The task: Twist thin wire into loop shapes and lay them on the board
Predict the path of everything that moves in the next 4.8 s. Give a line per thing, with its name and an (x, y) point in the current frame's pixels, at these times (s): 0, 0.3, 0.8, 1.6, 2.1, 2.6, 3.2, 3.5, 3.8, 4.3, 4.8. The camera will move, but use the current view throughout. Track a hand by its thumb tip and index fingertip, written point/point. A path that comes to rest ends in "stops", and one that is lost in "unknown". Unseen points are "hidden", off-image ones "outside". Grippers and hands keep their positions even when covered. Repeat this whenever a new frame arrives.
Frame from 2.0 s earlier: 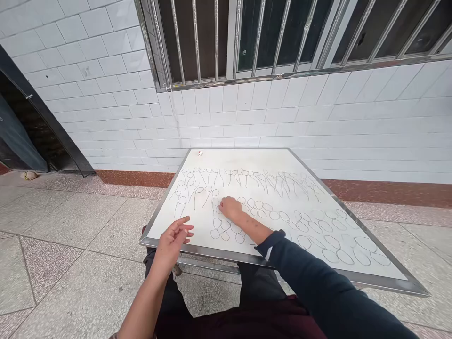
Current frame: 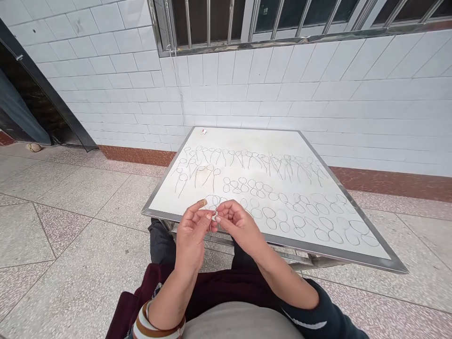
thin looped wire: (214, 211) (213, 214) (213, 216) (213, 233) (210, 210) (211, 216) (209, 218) (207, 223) (206, 227) (199, 228) (197, 229)
left hand: (211, 214)/(206, 202) (210, 213)/(205, 203) (212, 217)/(207, 206) (202, 244)/(216, 223) (202, 209)/(196, 187) (205, 212)/(200, 204) (204, 215)/(200, 204) (204, 218)/(199, 205) (201, 218)/(196, 204) (193, 218)/(189, 203) (193, 219)/(187, 204)
right hand: (216, 218)/(217, 214) (214, 220)/(216, 215) (220, 213)/(217, 215) (231, 238)/(220, 236) (227, 222)/(220, 212) (220, 227)/(215, 216) (214, 232)/(210, 217) (221, 237)/(209, 227) (223, 241)/(210, 232) (222, 252)/(211, 245) (222, 257)/(215, 254)

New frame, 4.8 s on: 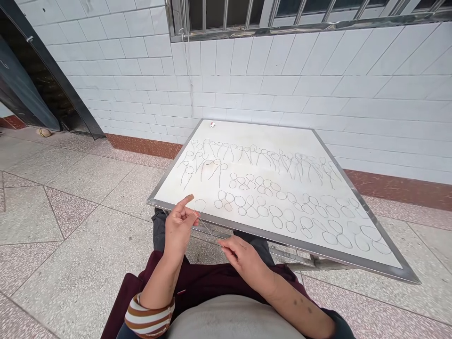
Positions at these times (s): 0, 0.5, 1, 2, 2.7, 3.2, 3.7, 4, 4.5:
thin looped wire: (203, 221) (210, 219) (211, 217) (211, 217) (215, 219) (216, 221) (204, 217) (194, 218) (182, 219)
left hand: (199, 211)/(194, 196) (206, 218)/(200, 193) (210, 217)/(201, 197) (211, 217)/(202, 197) (215, 218)/(206, 197) (218, 221)/(210, 204) (203, 215)/(193, 200) (189, 211)/(177, 197) (175, 209)/(161, 199)
right hand: (225, 251)/(218, 248) (217, 219)/(215, 208) (215, 210)/(212, 209) (213, 211)/(206, 212) (216, 211)/(210, 208) (215, 214)/(210, 208) (206, 219)/(206, 229) (202, 234)/(202, 242) (199, 244)/(198, 250)

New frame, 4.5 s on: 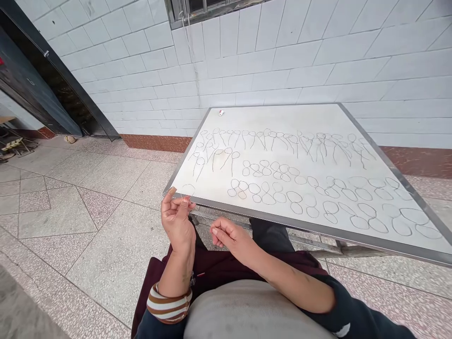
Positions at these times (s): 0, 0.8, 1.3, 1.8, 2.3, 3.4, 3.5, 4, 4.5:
thin looped wire: (194, 207) (193, 209) (208, 210) (226, 214) (235, 205) (215, 163) (214, 161) stops
left hand: (187, 198)/(174, 189) (187, 200)/(173, 191) (200, 206)/(186, 191) (225, 216)/(211, 195) (232, 224)/(221, 202) (204, 236)/(200, 227) (201, 237)/(197, 228) (198, 233)/(196, 227) (201, 229)/(198, 221)
right hand: (212, 229)/(212, 236) (215, 236)/(214, 244) (224, 222)/(220, 215) (227, 209)/(223, 209) (235, 201)/(236, 204) unknown

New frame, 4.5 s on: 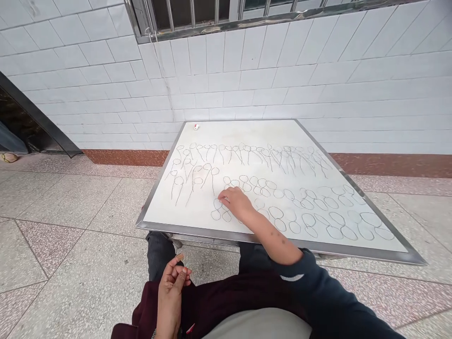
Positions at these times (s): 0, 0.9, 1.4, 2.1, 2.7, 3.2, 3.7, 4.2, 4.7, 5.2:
thin looped wire: (219, 199) (216, 203) (212, 214) (218, 231) (217, 240) (218, 243) (210, 237) (202, 235) (194, 232) (194, 234)
left hand: (186, 269)/(182, 256) (213, 210)/(203, 198) (212, 217)/(198, 204) (219, 236)/(205, 218) (219, 250)/(201, 225) (220, 251)/(203, 227) (216, 244)/(202, 223) (201, 238)/(189, 221) (195, 234)/(180, 218) (198, 238)/(181, 221)
right hand: (222, 199)/(219, 200) (228, 201)/(218, 208) (220, 215)/(219, 212) (226, 241)/(223, 237) (223, 251)/(223, 249) (228, 253)/(224, 252) (222, 249)/(219, 252) (220, 249)/(220, 251) (213, 267)/(210, 267) (218, 276)/(198, 268)

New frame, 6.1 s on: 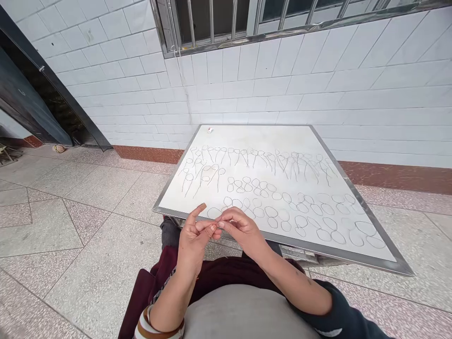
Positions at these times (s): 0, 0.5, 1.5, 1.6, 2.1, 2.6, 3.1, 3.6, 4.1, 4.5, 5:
thin looped wire: (215, 220) (217, 223) (220, 235) (221, 235) (219, 234) (219, 238) (224, 230) (226, 230) (226, 233) (230, 232) (235, 225)
left hand: (216, 224)/(206, 205) (215, 227)/(207, 211) (224, 237)/(216, 216) (224, 237)/(216, 218) (219, 234)/(212, 217) (220, 236)/(214, 217) (221, 243)/(217, 225) (219, 257)/(219, 239) (213, 230)/(208, 213) (228, 242)/(222, 223) (228, 266)/(223, 243)
right hand: (220, 222)/(219, 224) (221, 220)/(220, 224) (225, 226)/(226, 232) (225, 225)/(226, 231) (222, 226)/(222, 230) (224, 225)/(224, 227) (226, 223)/(228, 226) (229, 220)/(232, 222) (230, 221)/(230, 221) (234, 219)/(234, 219) (243, 211)/(243, 211)

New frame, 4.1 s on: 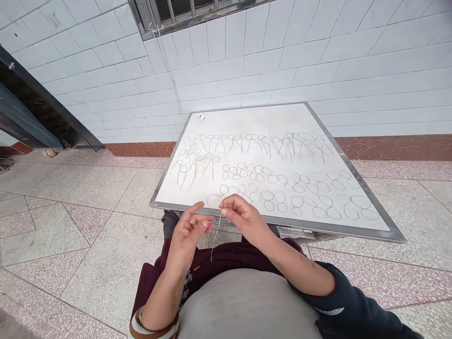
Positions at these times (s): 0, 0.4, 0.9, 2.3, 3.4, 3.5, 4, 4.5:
thin looped wire: (218, 223) (222, 221) (227, 214) (210, 210) (169, 180) stops
left hand: (206, 222)/(200, 205) (221, 232)/(216, 213) (224, 254)/(218, 232) (203, 223)/(192, 208) (166, 188)/(163, 178) (166, 187)/(163, 178) (185, 234)/(187, 226) (199, 252)/(203, 246)
right hand: (222, 210)/(223, 211) (226, 208)/(226, 208) (235, 199)/(235, 200) (219, 209)/(217, 208) (235, 237)/(234, 242) (235, 236)/(234, 242) (234, 237)/(234, 242) (232, 213)/(225, 214)

